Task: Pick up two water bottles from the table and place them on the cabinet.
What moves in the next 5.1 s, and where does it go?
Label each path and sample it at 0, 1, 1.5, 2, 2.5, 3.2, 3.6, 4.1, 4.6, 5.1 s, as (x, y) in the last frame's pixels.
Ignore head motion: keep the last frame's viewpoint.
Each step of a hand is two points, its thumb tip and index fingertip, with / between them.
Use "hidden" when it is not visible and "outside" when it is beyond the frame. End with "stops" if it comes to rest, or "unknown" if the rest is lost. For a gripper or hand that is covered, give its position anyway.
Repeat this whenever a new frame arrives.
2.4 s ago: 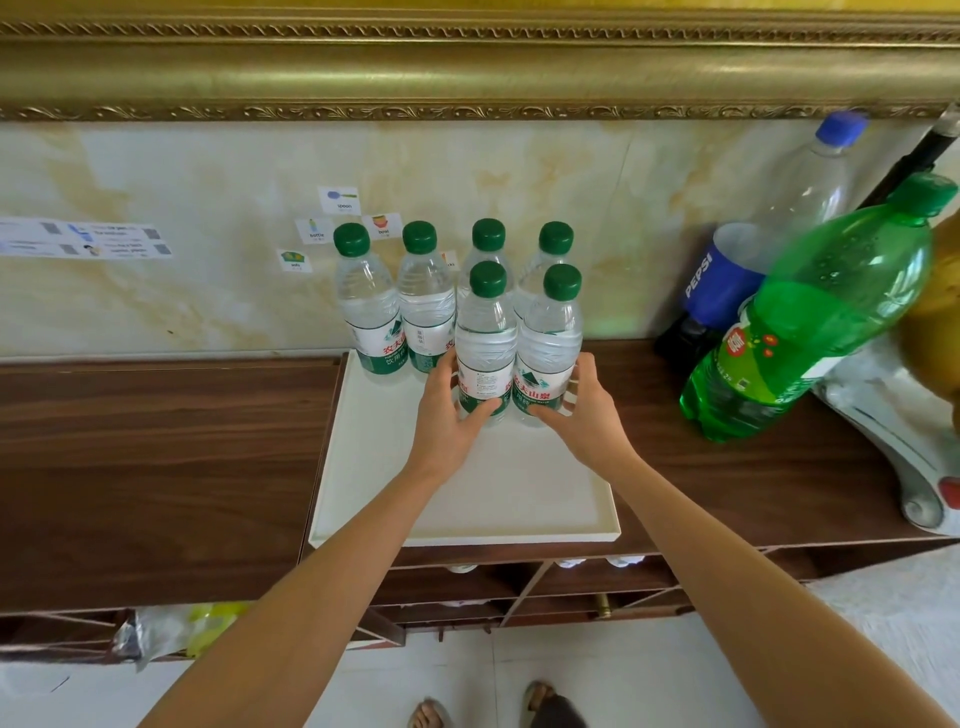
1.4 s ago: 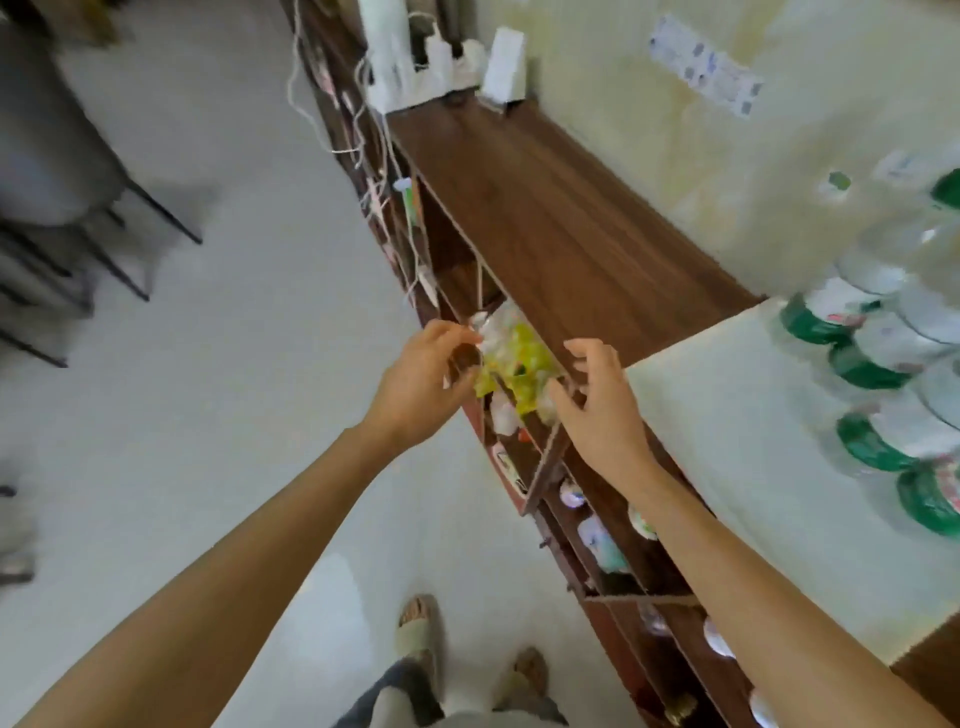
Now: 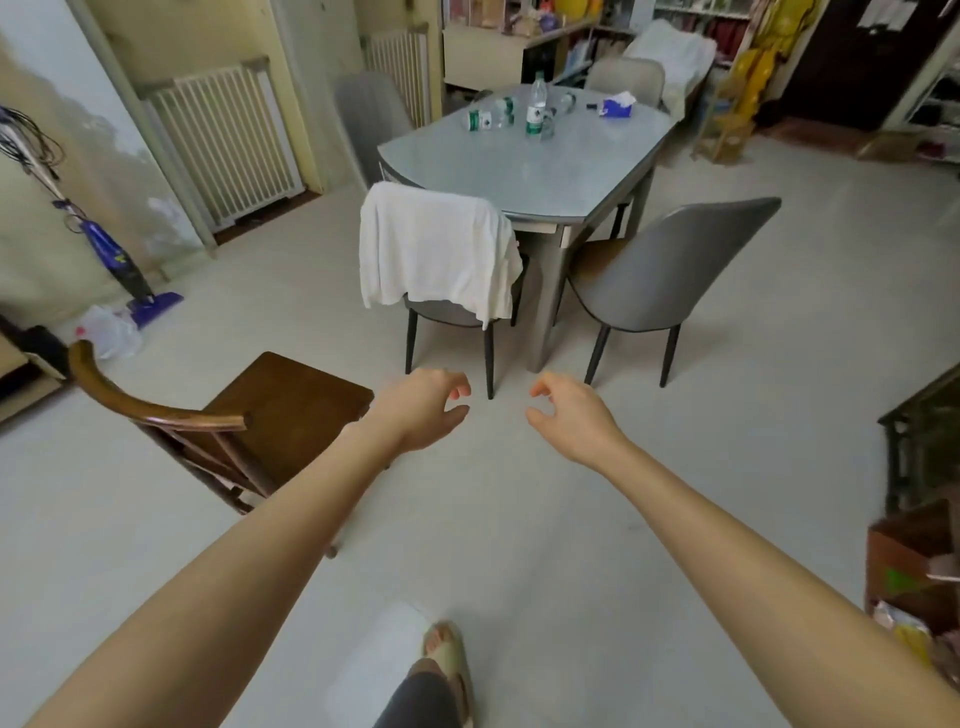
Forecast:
clear water bottle with green cap: (483, 120) (483, 120) (483, 120) (483, 120) (483, 120) (491, 117) (493, 121) (479, 104) (423, 88) (339, 117)
clear water bottle with green cap: (535, 105) (535, 105) (535, 105) (535, 105) (535, 105) (535, 105) (539, 108) (497, 100) (394, 82) (281, 104)
left hand: (467, 400)/(468, 386) (333, 171)/(330, 172) (284, 135)/(285, 137) (353, 100)/(358, 105) (428, 94)/(436, 96) (484, 119)/(492, 110) (488, 123)/(493, 112) (474, 102)/(486, 96) (415, 84)/(434, 83) (324, 103)/(351, 115)
right hand: (530, 406)/(532, 392) (371, 163)/(372, 163) (319, 135)/(323, 136) (384, 111)/(391, 115) (448, 102)/(456, 106) (517, 109)/(540, 111) (526, 115)/(539, 118) (488, 107)/(500, 106) (402, 88)/(403, 89) (295, 109)/(293, 118)

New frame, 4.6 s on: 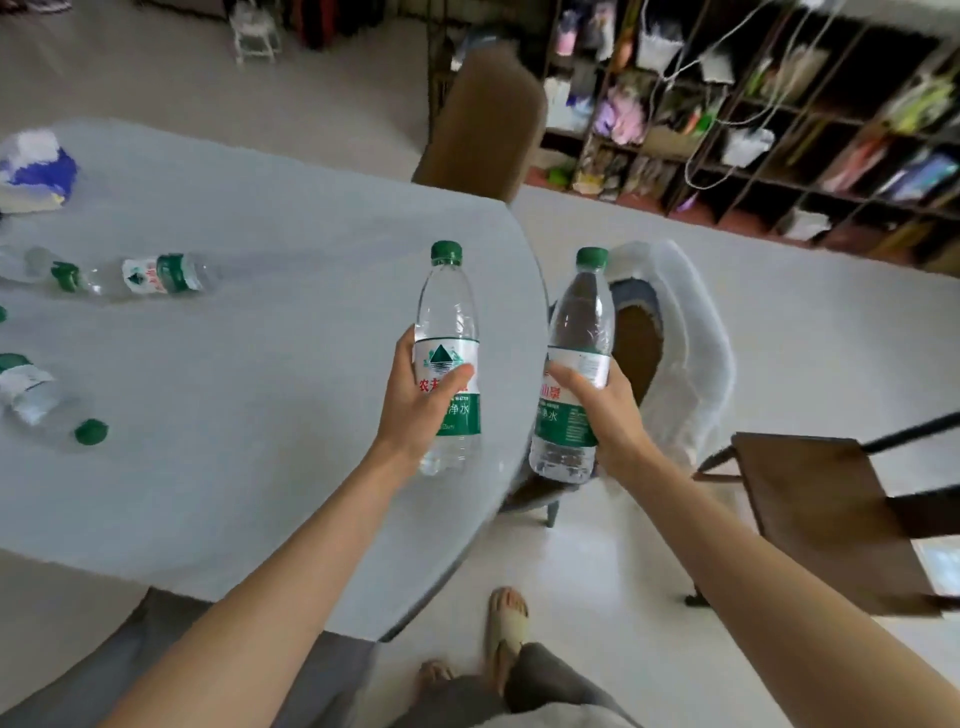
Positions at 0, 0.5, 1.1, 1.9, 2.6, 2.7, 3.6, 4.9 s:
clear water bottle with green cap: (446, 360) (865, 366) (841, 248) (803, 97) outside outside outside outside
clear water bottle with green cap: (574, 368) outside (917, 277) (832, 115) outside outside outside outside
left hand: (465, 368)/(437, 326) (901, 373)/(849, 326) (853, 248)/(821, 224) (810, 102)/(789, 88) outside outside outside outside
right hand: (548, 367)/(565, 354) outside (903, 267)/(897, 269) (824, 109)/(826, 112) outside outside outside outside

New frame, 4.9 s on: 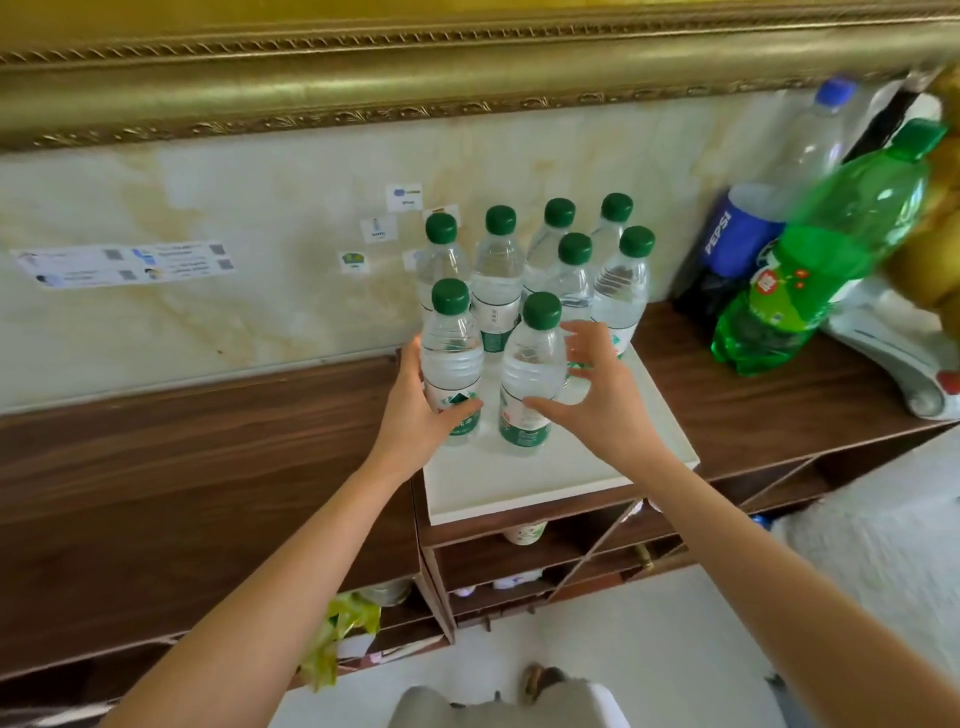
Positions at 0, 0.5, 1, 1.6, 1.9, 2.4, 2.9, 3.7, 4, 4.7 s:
clear water bottle with green cap: (451, 363) (447, 364) (450, 345) (448, 326) (447, 329) (442, 328) (449, 329) (520, 395) hidden hidden
clear water bottle with green cap: (531, 374) (519, 375) (505, 332) (502, 326) (509, 323) (509, 323) (509, 323) (509, 323) hidden hidden
left hand: (485, 404)/(444, 335) (471, 406)/(447, 330) (473, 386)/(445, 329) (472, 368)/(435, 325) (471, 371)/(436, 325) (451, 402)/(427, 359) (464, 391)/(433, 352) outside outside unknown
right hand: (520, 403)/(555, 331) (514, 388)/(508, 280) (505, 349)/(509, 249) (509, 341)/(511, 242) (510, 339)/(510, 243) (535, 383)/(566, 348) (498, 398)/(521, 391) outside outside unknown

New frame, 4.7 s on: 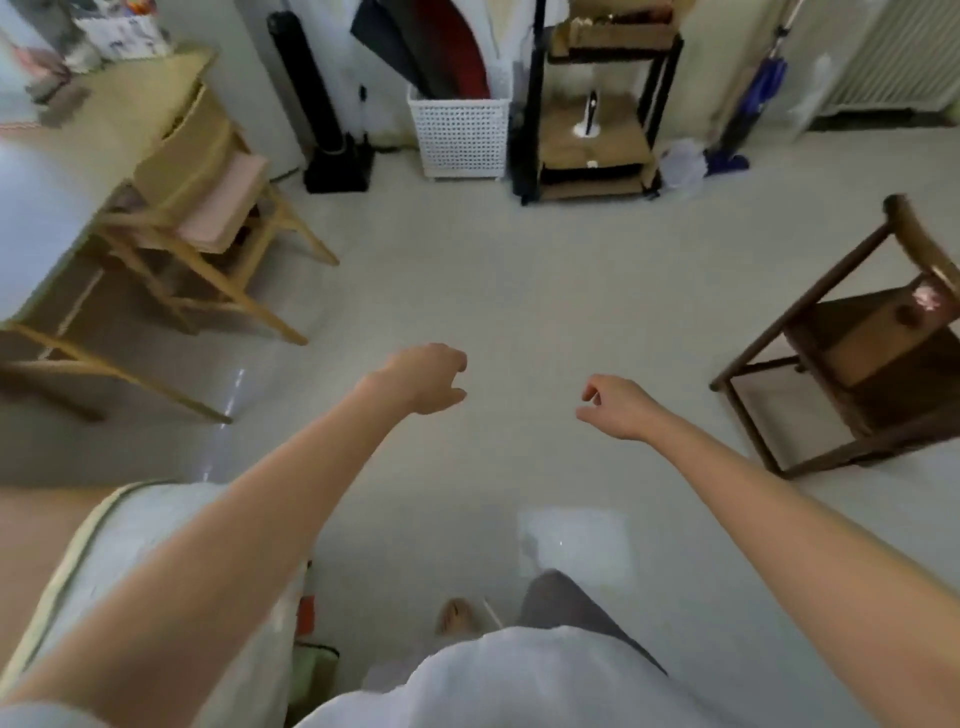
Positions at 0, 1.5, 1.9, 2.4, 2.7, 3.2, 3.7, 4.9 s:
left hand: (464, 387)/(462, 362) outside outside outside outside outside outside outside
right hand: (579, 408)/(584, 400) outside outside outside outside outside outside outside

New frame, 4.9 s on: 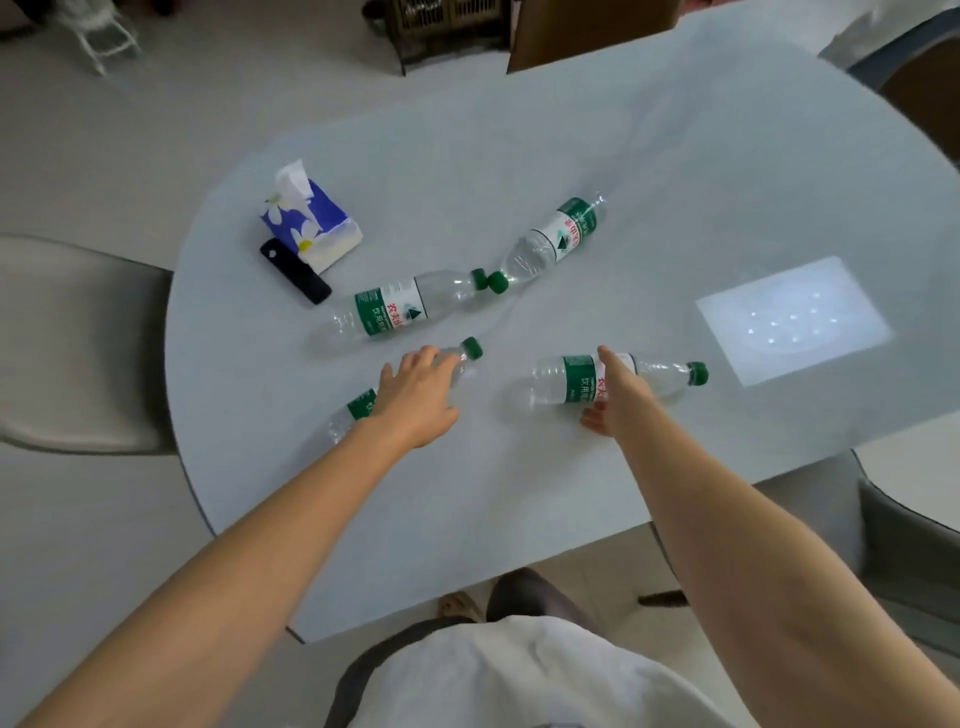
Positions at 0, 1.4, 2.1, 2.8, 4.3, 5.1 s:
clear water bottle with green cap: (402, 392) (658, 633) outside outside outside outside
clear water bottle with green cap: (612, 378) outside outside outside outside outside
left hand: (451, 402)/(453, 350) (706, 688)/(696, 627) outside outside outside outside
right hand: (590, 342)/(611, 389) outside outside outside outside outside

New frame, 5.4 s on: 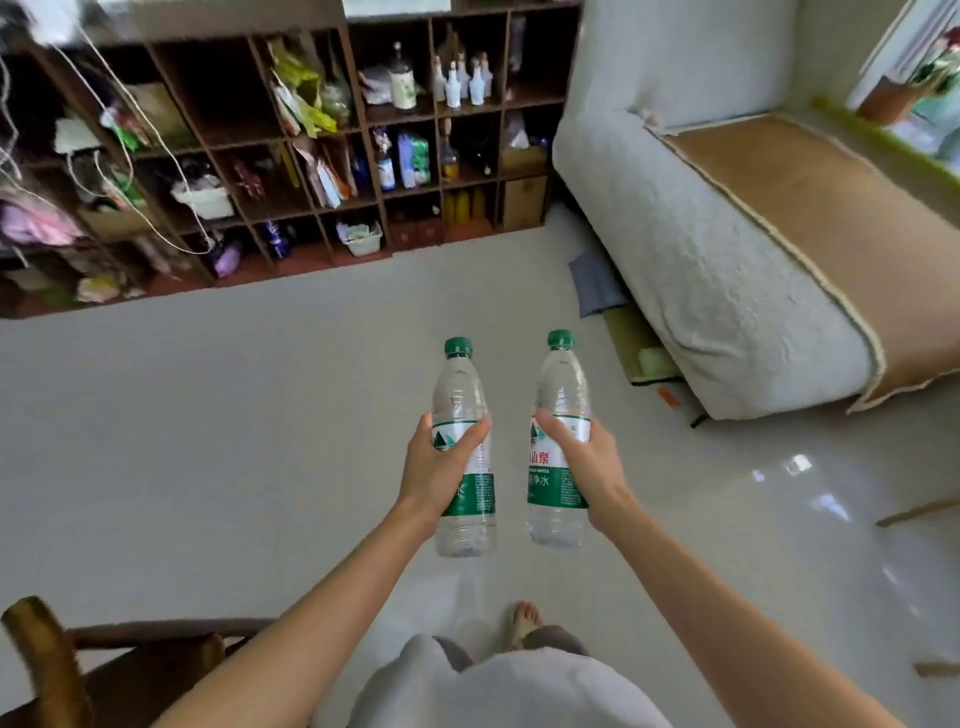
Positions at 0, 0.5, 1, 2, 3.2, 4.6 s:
clear water bottle with green cap: (463, 449) (404, 195) (394, 56) outside outside outside
clear water bottle with green cap: (558, 441) (462, 177) (445, 53) outside outside outside
left hand: (489, 419)/(468, 415) (416, 171)/(400, 176) (406, 34)/(391, 37) outside outside outside
right hand: (537, 412)/(548, 413) (443, 163)/(453, 169) (429, 37)/(438, 46) outside outside outside

